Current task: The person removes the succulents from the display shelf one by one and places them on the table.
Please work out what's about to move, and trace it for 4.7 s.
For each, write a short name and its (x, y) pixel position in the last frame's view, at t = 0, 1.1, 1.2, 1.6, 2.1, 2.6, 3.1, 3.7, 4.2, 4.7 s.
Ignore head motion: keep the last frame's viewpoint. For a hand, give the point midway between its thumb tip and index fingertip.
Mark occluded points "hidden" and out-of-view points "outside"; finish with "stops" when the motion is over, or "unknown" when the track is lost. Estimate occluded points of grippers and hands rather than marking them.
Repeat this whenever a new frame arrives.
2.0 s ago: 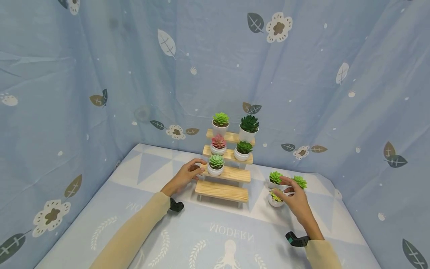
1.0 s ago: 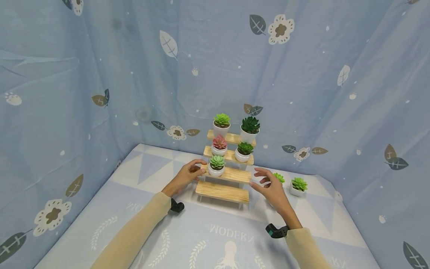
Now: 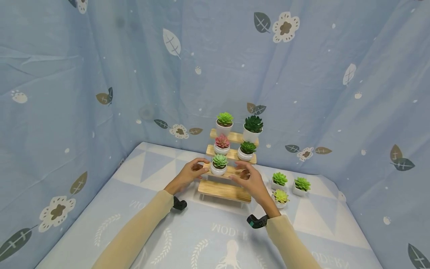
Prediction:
pale mint-green succulent in white pot: (219, 165) (218, 164) (219, 164) (219, 164) (222, 165) (226, 165) (232, 167) (243, 172) (252, 175) (260, 177)
right hand: (231, 169) (218, 164) (217, 164) (216, 165) (219, 165) (224, 164) (229, 166) (240, 171) (250, 175) (258, 177)

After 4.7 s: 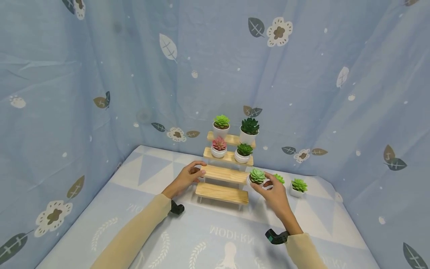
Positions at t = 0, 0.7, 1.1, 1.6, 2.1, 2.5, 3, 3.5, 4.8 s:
pale mint-green succulent in white pot: (257, 179) (270, 183) (276, 184) (283, 190) (294, 193) (299, 197) (301, 201) (302, 204) (302, 205)
right hand: (255, 178) (269, 182) (276, 185) (283, 189) (295, 193) (299, 197) (301, 202) stops

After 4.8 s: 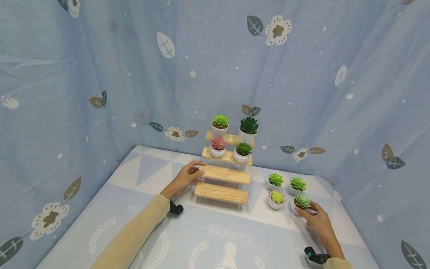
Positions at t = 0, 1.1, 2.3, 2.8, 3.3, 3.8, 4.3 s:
right hand: (302, 203) (297, 183) (257, 163) (247, 159) (243, 154) stops

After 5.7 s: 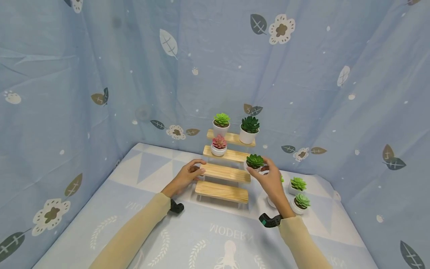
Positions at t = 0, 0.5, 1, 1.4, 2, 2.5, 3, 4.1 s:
small dark green succulent in white pot: (254, 164) (261, 171) (267, 180) (272, 187) (280, 200) (283, 209) (282, 214) (282, 220)
right hand: (252, 162) (258, 169) (265, 178) (272, 186) (277, 198) (281, 206) (281, 212) (279, 216)

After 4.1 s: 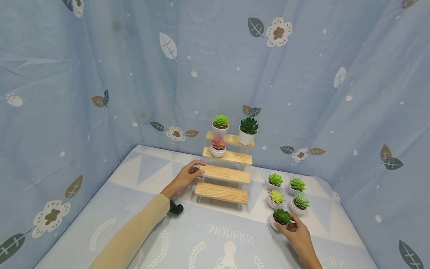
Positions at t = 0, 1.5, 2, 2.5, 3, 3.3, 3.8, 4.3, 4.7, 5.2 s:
right hand: (279, 217) (277, 189) (261, 176) (246, 163) (232, 153) (227, 149) (221, 145) (217, 145) (215, 145) (214, 147)

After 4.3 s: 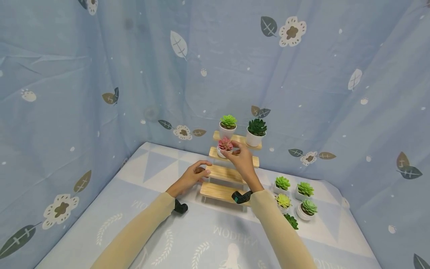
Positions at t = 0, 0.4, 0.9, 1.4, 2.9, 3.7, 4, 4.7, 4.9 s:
pink succulent in white pot: (225, 147) (225, 147) (224, 148) (227, 149) (236, 155) (247, 164) (253, 167) (265, 179) (269, 182)
right hand: (224, 145) (223, 145) (221, 147) (222, 147) (232, 155) (244, 163) (250, 166) (263, 178) (265, 180)

